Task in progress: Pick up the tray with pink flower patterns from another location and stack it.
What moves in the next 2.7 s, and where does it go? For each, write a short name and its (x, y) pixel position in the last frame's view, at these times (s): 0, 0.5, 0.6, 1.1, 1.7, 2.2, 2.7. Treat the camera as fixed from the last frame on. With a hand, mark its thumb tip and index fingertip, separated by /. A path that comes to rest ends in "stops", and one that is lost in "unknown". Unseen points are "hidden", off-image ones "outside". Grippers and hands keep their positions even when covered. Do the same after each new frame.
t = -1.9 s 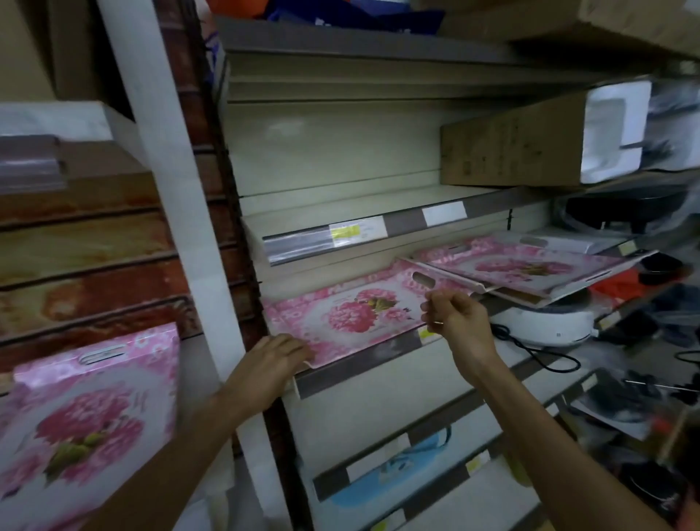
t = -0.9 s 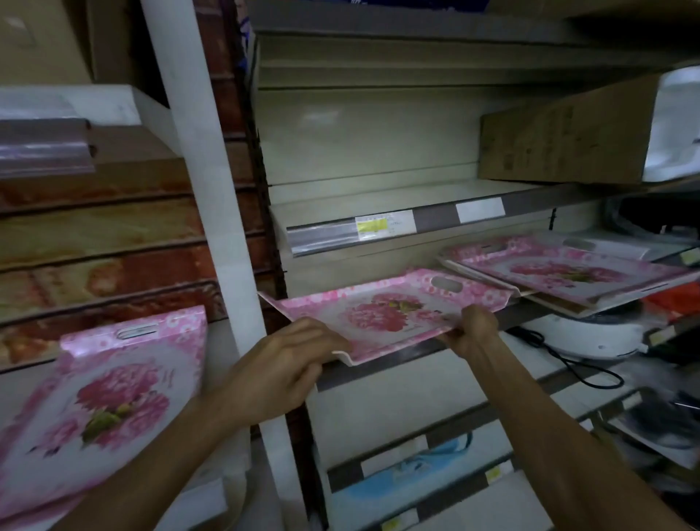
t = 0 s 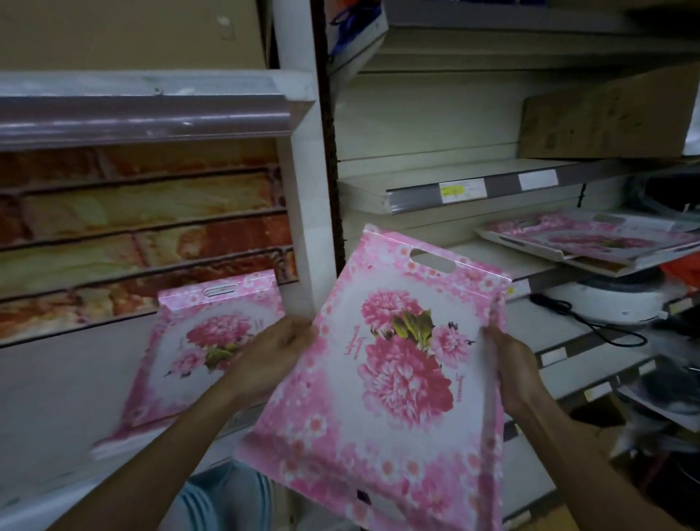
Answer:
large pink floral tray: (390, 374) (259, 381) (239, 369) (199, 314) (213, 342) (217, 351) (228, 343)
left hand: (316, 323)/(320, 328) (164, 353)/(178, 345) (136, 352)/(153, 349) (127, 326)/(125, 325) (145, 355)/(152, 354) (143, 364)/(150, 362) (163, 317)/(177, 312)
right hand: (483, 329)/(472, 341) (343, 308)/(332, 314) (320, 300)/(312, 299) (272, 307)/(263, 298) (278, 339)/(268, 331) (278, 349)/(280, 338) (336, 262)/(332, 264)

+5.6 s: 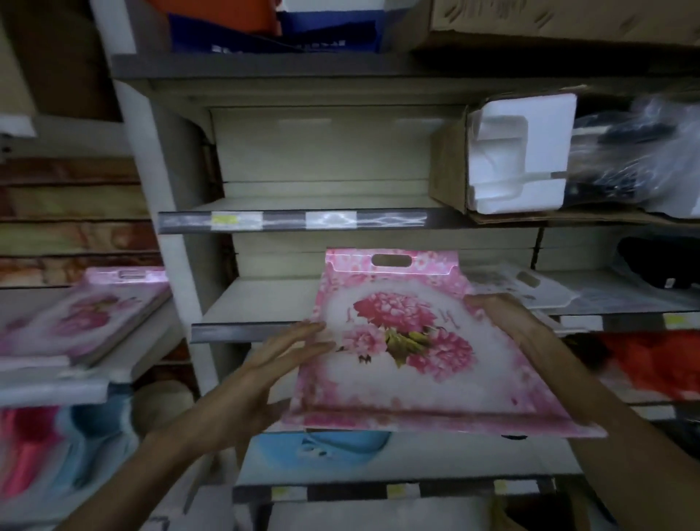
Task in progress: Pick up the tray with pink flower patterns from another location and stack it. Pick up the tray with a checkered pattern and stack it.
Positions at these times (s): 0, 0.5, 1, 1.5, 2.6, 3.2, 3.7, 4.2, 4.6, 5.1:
large pink floral tray: (410, 345) (281, 382) (47, 408) outside (87, 310) (100, 321) (115, 312) stops
left hand: (306, 407)/(333, 346) (171, 389)/(190, 392) outside outside outside/(7, 307) (15, 322)/(26, 316) (1, 276)/(12, 276) (128, 293)/(135, 292) (236, 310)/(242, 311) (360, 300)/(376, 285)
right hand: (462, 303)/(463, 312) (330, 320)/(330, 327) (110, 343)/(107, 350) (41, 325)/(37, 317) (102, 312)/(109, 307) (109, 322)/(115, 319) (95, 262)/(98, 275) (140, 260)/(140, 273) (285, 292)/(274, 303) (424, 279)/(418, 286)

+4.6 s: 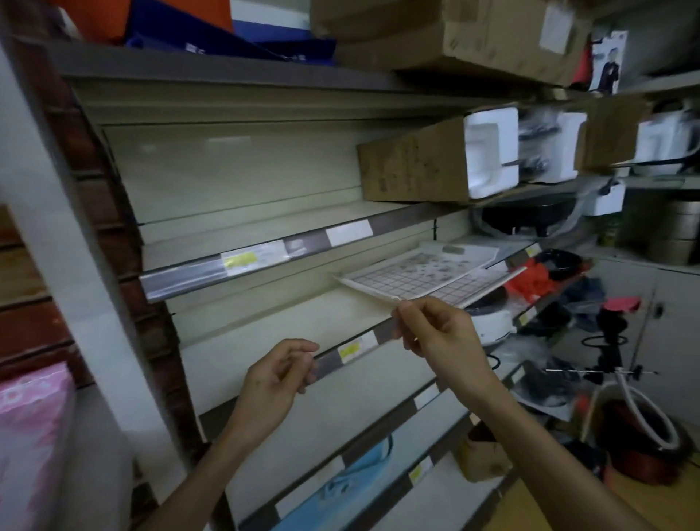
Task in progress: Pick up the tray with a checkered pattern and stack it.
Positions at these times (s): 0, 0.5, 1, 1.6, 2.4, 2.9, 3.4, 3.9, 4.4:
white checkered floral tray: (421, 272) (421, 272) (413, 260) (421, 254) (466, 356) (376, 476) outside outside outside
left hand: (305, 359)/(317, 355) (389, 302)/(392, 285) (394, 280)/(402, 283) (421, 273)/(428, 273) (387, 344)/(388, 364) (266, 506)/(291, 512) outside outside outside
right hand: (406, 303)/(395, 320) (454, 261)/(448, 270) (455, 259)/(459, 263) (467, 261)/(464, 255) (531, 317)/(524, 322) (431, 386)/(419, 386) (174, 481)/(164, 481) outside outside

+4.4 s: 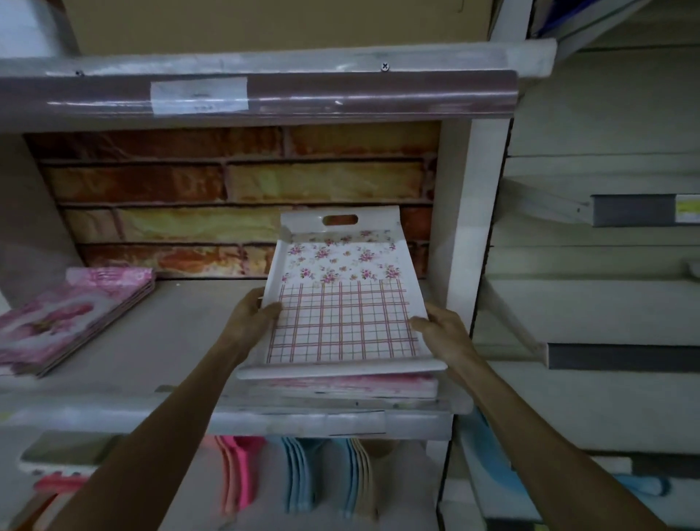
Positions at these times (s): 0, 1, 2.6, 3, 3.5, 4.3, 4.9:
white checkered floral tray: (340, 298) (350, 323) hidden hidden hidden (371, 360) (371, 360)
stained white checkered floral tray: outside outside outside outside outside outside (602, 450)
left hand: (279, 306)/(274, 295) (291, 319)/(285, 305) outside outside outside outside outside
right hand: (414, 320)/(405, 304) (419, 325)/(419, 324) outside outside outside outside outside

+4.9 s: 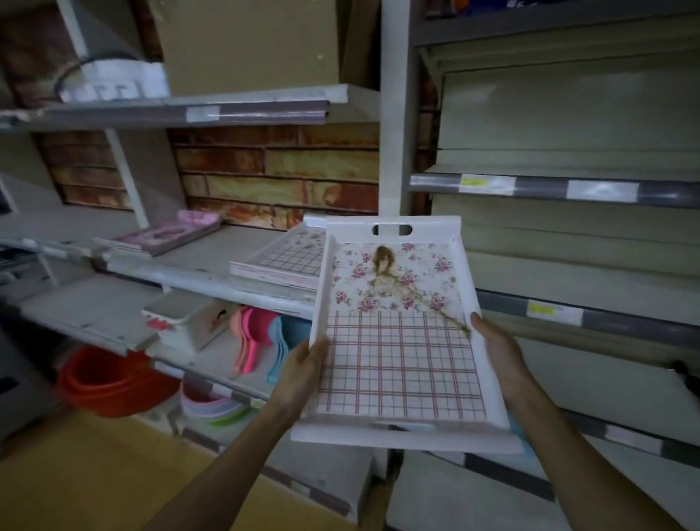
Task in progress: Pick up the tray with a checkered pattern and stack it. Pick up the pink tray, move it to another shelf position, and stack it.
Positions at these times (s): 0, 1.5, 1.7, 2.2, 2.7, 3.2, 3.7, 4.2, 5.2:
stained white checkered floral tray: (397, 332) (329, 240) (330, 252) (333, 268) (332, 259) stops
stack of small pink floral trays: (162, 233) (162, 233) (162, 233) (162, 233) (162, 233) (162, 233) (162, 233) (162, 233) (148, 221)
left hand: (327, 337)/(339, 344) (260, 224)/(264, 221) (266, 230)/(270, 229) (270, 244)/(273, 245) (237, 230)/(242, 230) (137, 231)/(146, 231) (84, 238)/(95, 236) (111, 229)/(117, 224) (137, 231)/(142, 230)
right hand: (470, 314)/(458, 319) (338, 231)/(340, 221) (341, 239)/(340, 234) (338, 257)/(329, 255) (321, 227)/(330, 226) (208, 225)/(207, 221) (168, 236)/(165, 232) (172, 219)/(171, 218) (185, 219)/(184, 228)

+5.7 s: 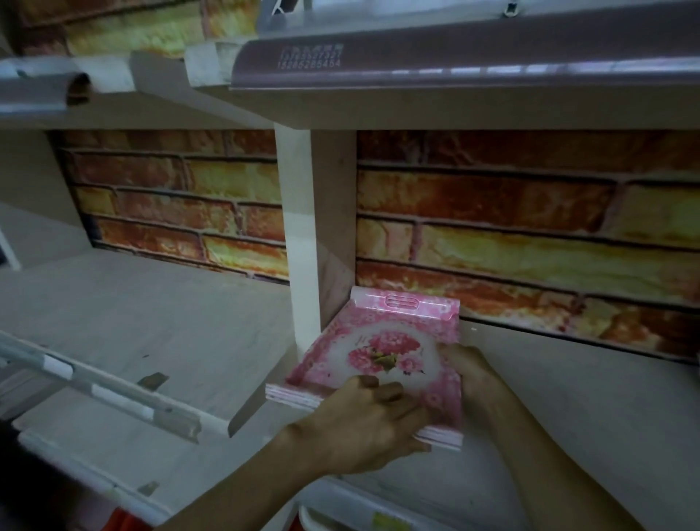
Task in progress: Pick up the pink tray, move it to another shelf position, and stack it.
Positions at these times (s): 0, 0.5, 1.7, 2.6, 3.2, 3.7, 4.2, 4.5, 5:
stack of small pink floral trays: (380, 359) (442, 355) outside outside outside outside outside outside outside
left hand: (431, 445)/(423, 419) (367, 307)/(367, 295) outside outside outside outside outside outside outside
right hand: (421, 351)/(421, 355) (513, 335)/(505, 332) outside outside outside outside outside outside outside

